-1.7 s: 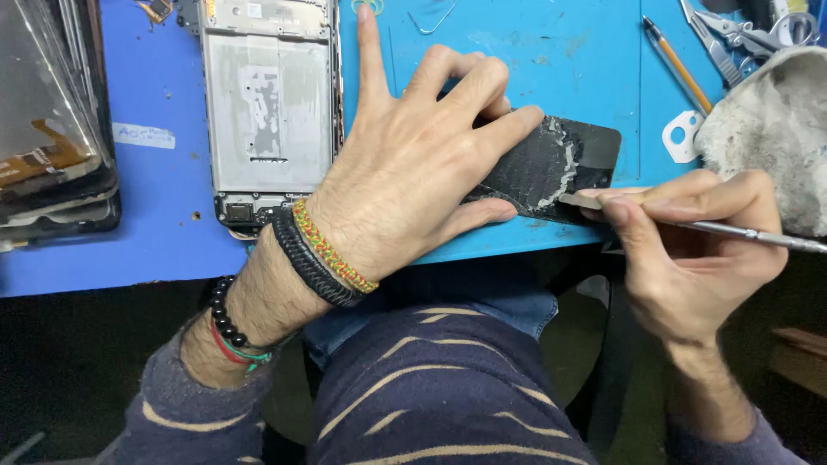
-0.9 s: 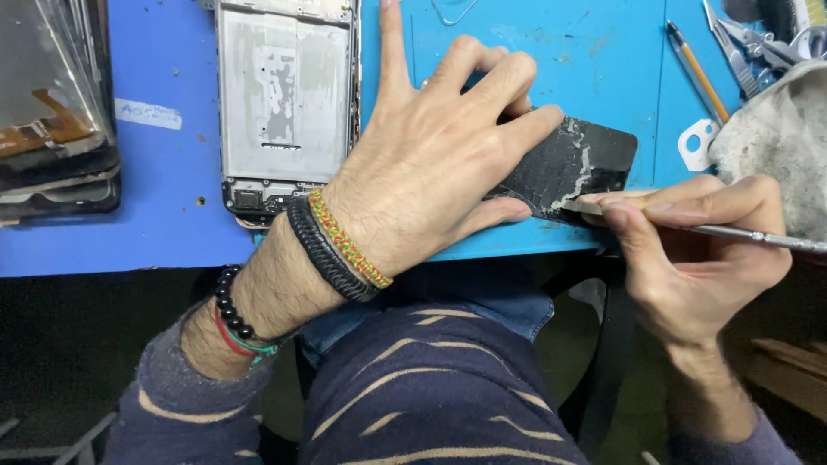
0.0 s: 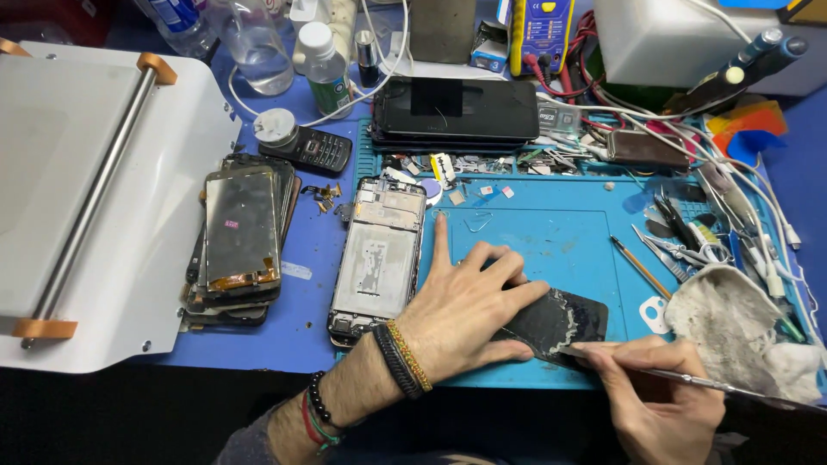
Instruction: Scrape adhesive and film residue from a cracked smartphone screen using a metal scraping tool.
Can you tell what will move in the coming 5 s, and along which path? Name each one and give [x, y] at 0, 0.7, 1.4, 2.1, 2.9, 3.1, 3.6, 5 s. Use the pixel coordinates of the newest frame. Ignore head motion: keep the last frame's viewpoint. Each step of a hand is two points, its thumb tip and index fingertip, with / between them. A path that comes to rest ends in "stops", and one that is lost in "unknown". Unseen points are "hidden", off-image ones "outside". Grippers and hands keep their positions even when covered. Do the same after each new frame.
right hand: [599, 353]/[631, 362] [594, 352]/[619, 353] [597, 348]/[632, 359] [610, 336]/[644, 348] [606, 337]/[644, 347] [612, 338]/[649, 349] [601, 337]/[647, 347] [609, 336]/[645, 350]

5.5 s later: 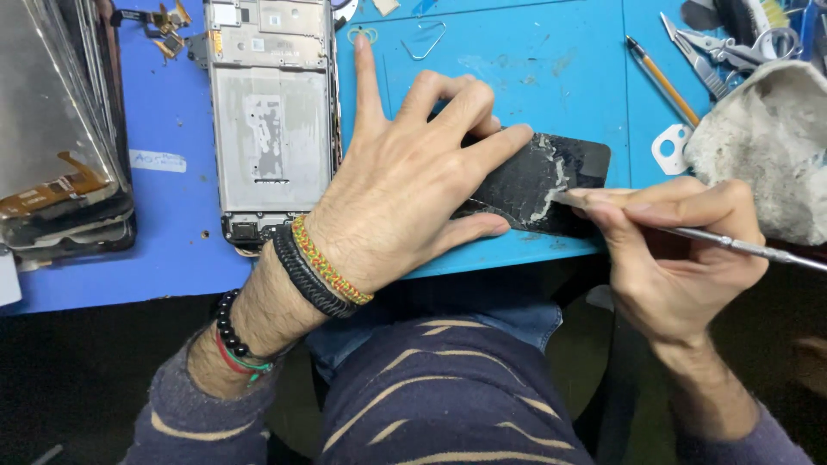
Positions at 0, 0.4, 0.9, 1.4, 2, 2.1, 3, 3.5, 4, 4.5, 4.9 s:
metal scraping tool: [721, 240] [738, 231] [727, 227] [728, 222] [733, 226] [721, 227] [707, 218] [741, 217] [741, 212] [725, 207] [724, 206]
left hand: [496, 226]/[522, 128] [494, 227]/[524, 128] [495, 226]/[521, 129] [494, 226]/[520, 128] [495, 225]/[521, 124] [497, 225]/[525, 125] [499, 241]/[530, 133] [498, 246]/[530, 134] [504, 242]/[533, 131] [504, 241]/[534, 128] [498, 229]/[528, 125]
right hand: [598, 195]/[652, 211] [611, 185]/[663, 202] [603, 191]/[661, 210] [610, 183]/[662, 201] [608, 186]/[663, 206] [600, 178]/[656, 198] [602, 188]/[640, 202] [620, 188]/[661, 194] [643, 197]/[687, 180] [621, 190]/[652, 188] [619, 186]/[653, 195]

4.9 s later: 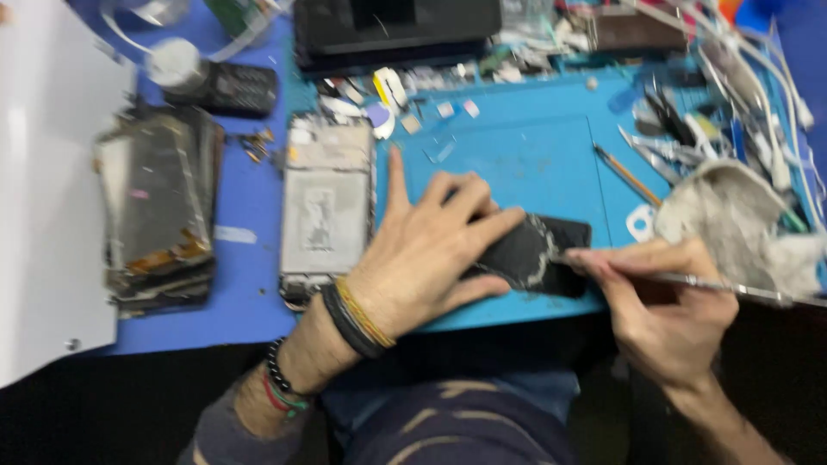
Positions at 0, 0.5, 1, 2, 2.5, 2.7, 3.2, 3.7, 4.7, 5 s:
metal scraping tool: [685, 279] [694, 289] [684, 292] [693, 292] [677, 287] [676, 298] [672, 302] [675, 302] [669, 308] [681, 303]
left hand: [503, 293]/[520, 216] [504, 293]/[520, 216] [504, 292]/[521, 214] [505, 291]/[520, 215] [499, 290]/[517, 209] [499, 304]/[517, 221] stops
right hand: [601, 263]/[627, 270] [609, 260]/[644, 266] [589, 266]/[620, 271] [605, 258]/[643, 265] [595, 261]/[623, 273] [590, 265]/[615, 278] [592, 272]/[614, 287] [591, 268]/[619, 283] stops

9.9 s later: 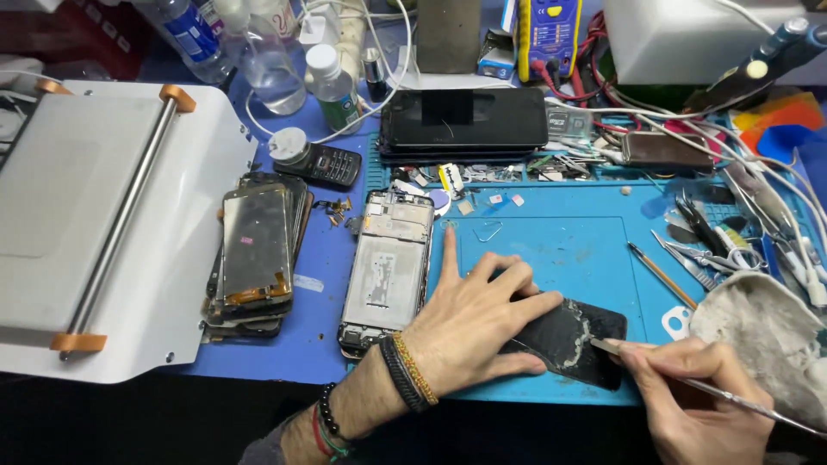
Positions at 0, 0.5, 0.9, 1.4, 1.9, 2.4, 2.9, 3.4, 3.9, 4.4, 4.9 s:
metal scraping tool: [716, 393] [711, 391] [730, 383] [724, 382] [716, 387] [713, 382] [722, 379] [723, 375] [702, 381] [717, 388] [705, 382]
left hand: [538, 373]/[557, 298] [534, 372]/[554, 297] [536, 369]/[553, 296] [540, 364]/[558, 289] [535, 361]/[554, 290] [535, 360]/[554, 289] [536, 361]/[553, 290] [531, 357]/[550, 287] [536, 372]/[556, 298] stops
right hand: [631, 348]/[654, 370] [629, 346]/[654, 367] [634, 346]/[662, 364] [628, 337]/[667, 353] [622, 329]/[661, 350] [630, 332]/[668, 353] [627, 335]/[668, 350] [626, 335]/[666, 352] [617, 342]/[642, 363] [625, 348]/[651, 365] [619, 342]/[645, 362]

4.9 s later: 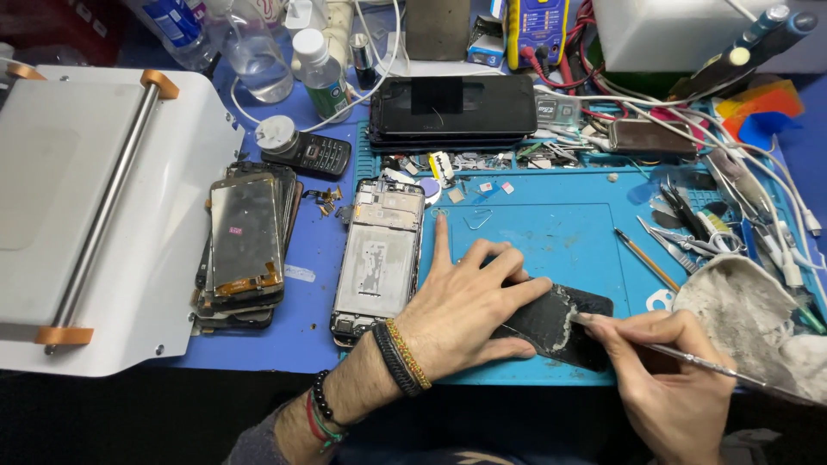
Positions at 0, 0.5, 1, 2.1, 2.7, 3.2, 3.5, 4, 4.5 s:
metal scraping tool: [685, 357] [703, 347] [687, 350] [676, 350] [687, 350] [673, 343] [676, 334] [704, 317] [691, 335]
left hand: [528, 358]/[546, 284] [523, 343]/[537, 273] [525, 339]/[540, 271] [522, 342]/[540, 271] [518, 344]/[538, 272] stops
right hand: [604, 322]/[629, 340] [609, 317]/[641, 336] [603, 312]/[636, 326] [597, 317]/[620, 331] [602, 321]/[624, 336] [591, 314]/[619, 330] [594, 307]/[626, 322] [622, 299]/[654, 299] [612, 309]/[641, 316]

